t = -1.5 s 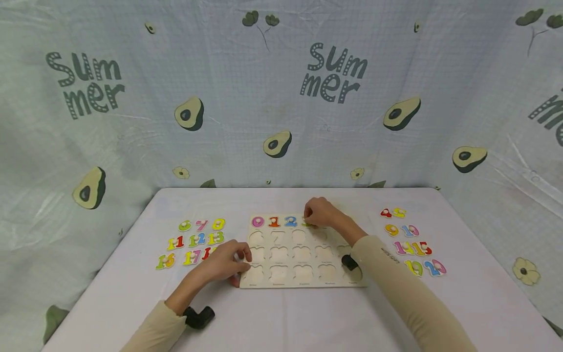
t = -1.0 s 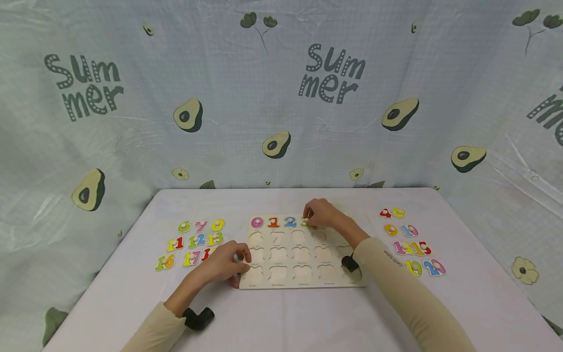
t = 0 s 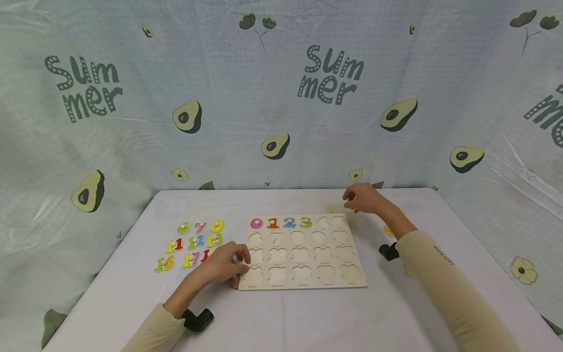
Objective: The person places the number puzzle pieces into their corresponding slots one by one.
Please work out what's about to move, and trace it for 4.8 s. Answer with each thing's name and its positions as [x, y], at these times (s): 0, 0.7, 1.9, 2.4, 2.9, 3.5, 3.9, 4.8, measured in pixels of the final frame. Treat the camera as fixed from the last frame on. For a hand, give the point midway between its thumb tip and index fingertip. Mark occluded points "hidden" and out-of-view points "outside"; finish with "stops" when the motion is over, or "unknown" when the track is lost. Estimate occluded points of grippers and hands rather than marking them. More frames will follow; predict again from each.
red number 4 puzzle piece: [385, 214] [385, 214] [383, 212] [375, 208] [362, 203] [343, 209] [333, 213] [321, 223]
right hand: [340, 203] [376, 207] [378, 213] [371, 208] [359, 204] [339, 209] [329, 214] [317, 221]

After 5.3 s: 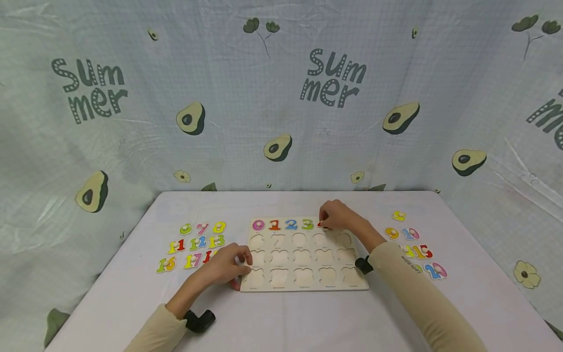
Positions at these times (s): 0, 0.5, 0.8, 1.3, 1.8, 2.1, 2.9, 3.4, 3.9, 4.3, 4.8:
right hand: [317, 224] [318, 224] [318, 225] [318, 224] [320, 220] [329, 212] [373, 201] [392, 212] [395, 216] stops

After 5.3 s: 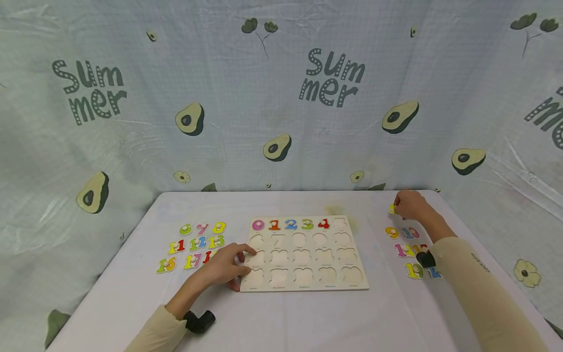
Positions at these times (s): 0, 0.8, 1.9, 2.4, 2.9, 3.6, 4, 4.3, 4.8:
yellow number 5 puzzle piece: [393, 209] [360, 207] [338, 221] stops
left hand: [251, 264] [251, 263] [251, 263] [251, 263] [250, 263] [251, 263] [251, 263] [248, 261] [220, 236]
right hand: [392, 209] [359, 207] [337, 219] [336, 221] [335, 222] [336, 225] [347, 246] [347, 263] [350, 270]

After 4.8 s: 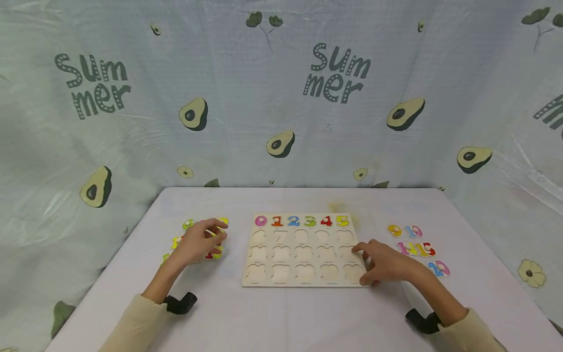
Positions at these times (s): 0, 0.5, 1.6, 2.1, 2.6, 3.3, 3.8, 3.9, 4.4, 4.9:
green number 6 puzzle piece: [188, 224] [188, 224] [189, 224] [192, 221] [205, 214] [237, 219] [250, 226] [253, 228] [260, 236] [261, 237]
left hand: [223, 232] [187, 218] [186, 225] [188, 221] [201, 214] [232, 219] [245, 227] [247, 228] [255, 235] [257, 237]

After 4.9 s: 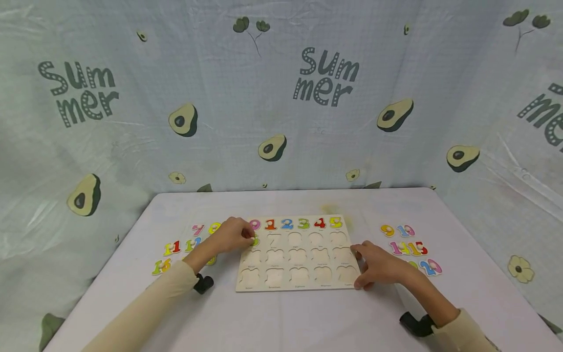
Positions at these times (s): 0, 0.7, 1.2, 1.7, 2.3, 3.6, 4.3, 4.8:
pink number 7 puzzle piece: [198, 230] [198, 230] [198, 229] [198, 229] [198, 229] [202, 220] [231, 218] [255, 221]
left hand: [250, 241] [250, 234] [218, 218] [199, 223] [198, 228] [200, 221] [229, 220] [252, 223]

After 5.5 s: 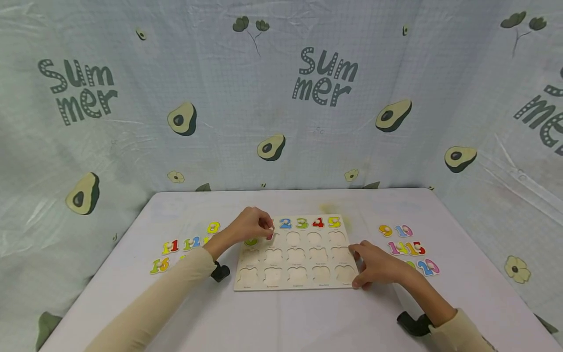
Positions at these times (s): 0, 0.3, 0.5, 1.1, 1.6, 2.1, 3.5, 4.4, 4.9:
left hand: [268, 232] [272, 237] [273, 238] [273, 239] [273, 238] [273, 238] [273, 237] [255, 217] [216, 215]

